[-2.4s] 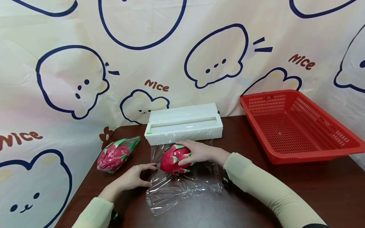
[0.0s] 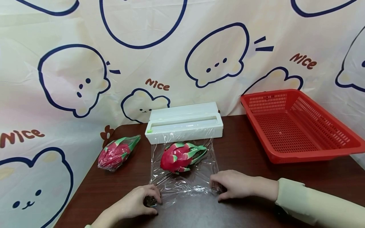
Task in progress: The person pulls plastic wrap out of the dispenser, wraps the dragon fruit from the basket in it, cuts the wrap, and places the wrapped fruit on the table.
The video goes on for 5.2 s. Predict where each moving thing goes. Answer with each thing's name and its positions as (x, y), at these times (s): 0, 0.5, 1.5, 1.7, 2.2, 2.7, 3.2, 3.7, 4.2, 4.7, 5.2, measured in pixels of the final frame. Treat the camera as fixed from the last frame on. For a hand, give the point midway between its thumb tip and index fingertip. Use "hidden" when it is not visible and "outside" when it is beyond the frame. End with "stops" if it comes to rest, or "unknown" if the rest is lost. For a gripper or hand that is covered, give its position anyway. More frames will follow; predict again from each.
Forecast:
clear plastic wrap sheet: (184, 176) (184, 174) (181, 159) (180, 156) (180, 154) (179, 155) stops
left hand: (156, 208) (150, 203) (139, 163) (142, 156) (154, 146) (164, 145) (167, 146) (163, 148) (168, 151) (167, 149) (167, 148)
right hand: (212, 194) (217, 187) unknown

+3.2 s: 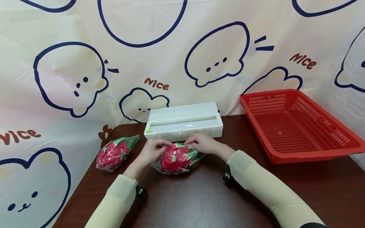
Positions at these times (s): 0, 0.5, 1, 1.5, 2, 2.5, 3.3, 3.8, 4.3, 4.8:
pink dragon fruit: (179, 158) (179, 158) (179, 159) (179, 159) (179, 159) (180, 158) (180, 156) (180, 150) (179, 147) (177, 146)
clear plastic wrap sheet: (179, 156) (179, 157) (179, 157) (179, 158) (179, 158) (180, 157) (180, 156) (180, 150) (179, 147) (177, 147)
left hand: (167, 146) (163, 149) (168, 151) (167, 149) (166, 149) (163, 155) (167, 155) (165, 147) (163, 144) (151, 159)
right hand: (184, 144) (188, 144) (182, 148) (182, 146) (177, 151) (185, 150) (187, 152) (185, 146) (183, 145) (182, 144)

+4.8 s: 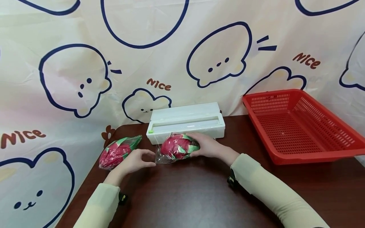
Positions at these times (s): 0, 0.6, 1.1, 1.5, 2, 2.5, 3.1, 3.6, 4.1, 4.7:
left hand: (153, 160) (154, 163) (153, 157) (157, 148) (157, 149) (158, 144) (170, 143) (169, 142) (169, 142) (172, 141)
right hand: (183, 145) (183, 143) (183, 143) (184, 143) (182, 143) (182, 143) (183, 142) (197, 133) (209, 148) (203, 147)

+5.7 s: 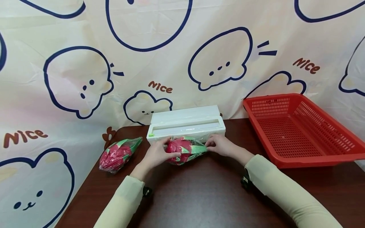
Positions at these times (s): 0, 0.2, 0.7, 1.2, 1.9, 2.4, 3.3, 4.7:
left hand: (173, 144) (173, 144) (171, 143) (163, 143) (145, 133) (150, 132) stops
right hand: (202, 149) (202, 149) (202, 145) (198, 138) (182, 122) (162, 127) (152, 131) (148, 135)

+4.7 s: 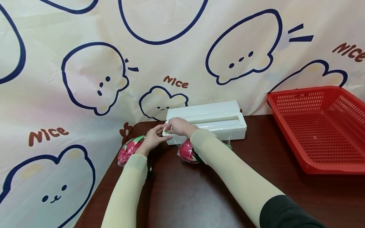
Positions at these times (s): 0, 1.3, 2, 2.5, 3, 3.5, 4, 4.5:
small green cutter slider: (166, 132) (183, 131) (195, 129) (198, 129) (202, 129) (212, 128) (221, 127) (224, 127)
right hand: (163, 133) (179, 131) (190, 129) (192, 130) (196, 130) (206, 129) (215, 128) (219, 128)

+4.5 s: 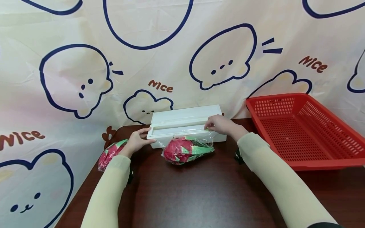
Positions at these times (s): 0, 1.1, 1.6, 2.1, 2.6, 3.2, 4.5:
small green cutter slider: (207, 129) (219, 127) (222, 126) (221, 126) (221, 126) hidden hidden
left hand: (150, 134) (150, 133) (150, 133) (150, 134) (149, 133) (151, 133) (162, 139)
right hand: (203, 130) (215, 129) (219, 128) (218, 127) (216, 127) (213, 127) (203, 133)

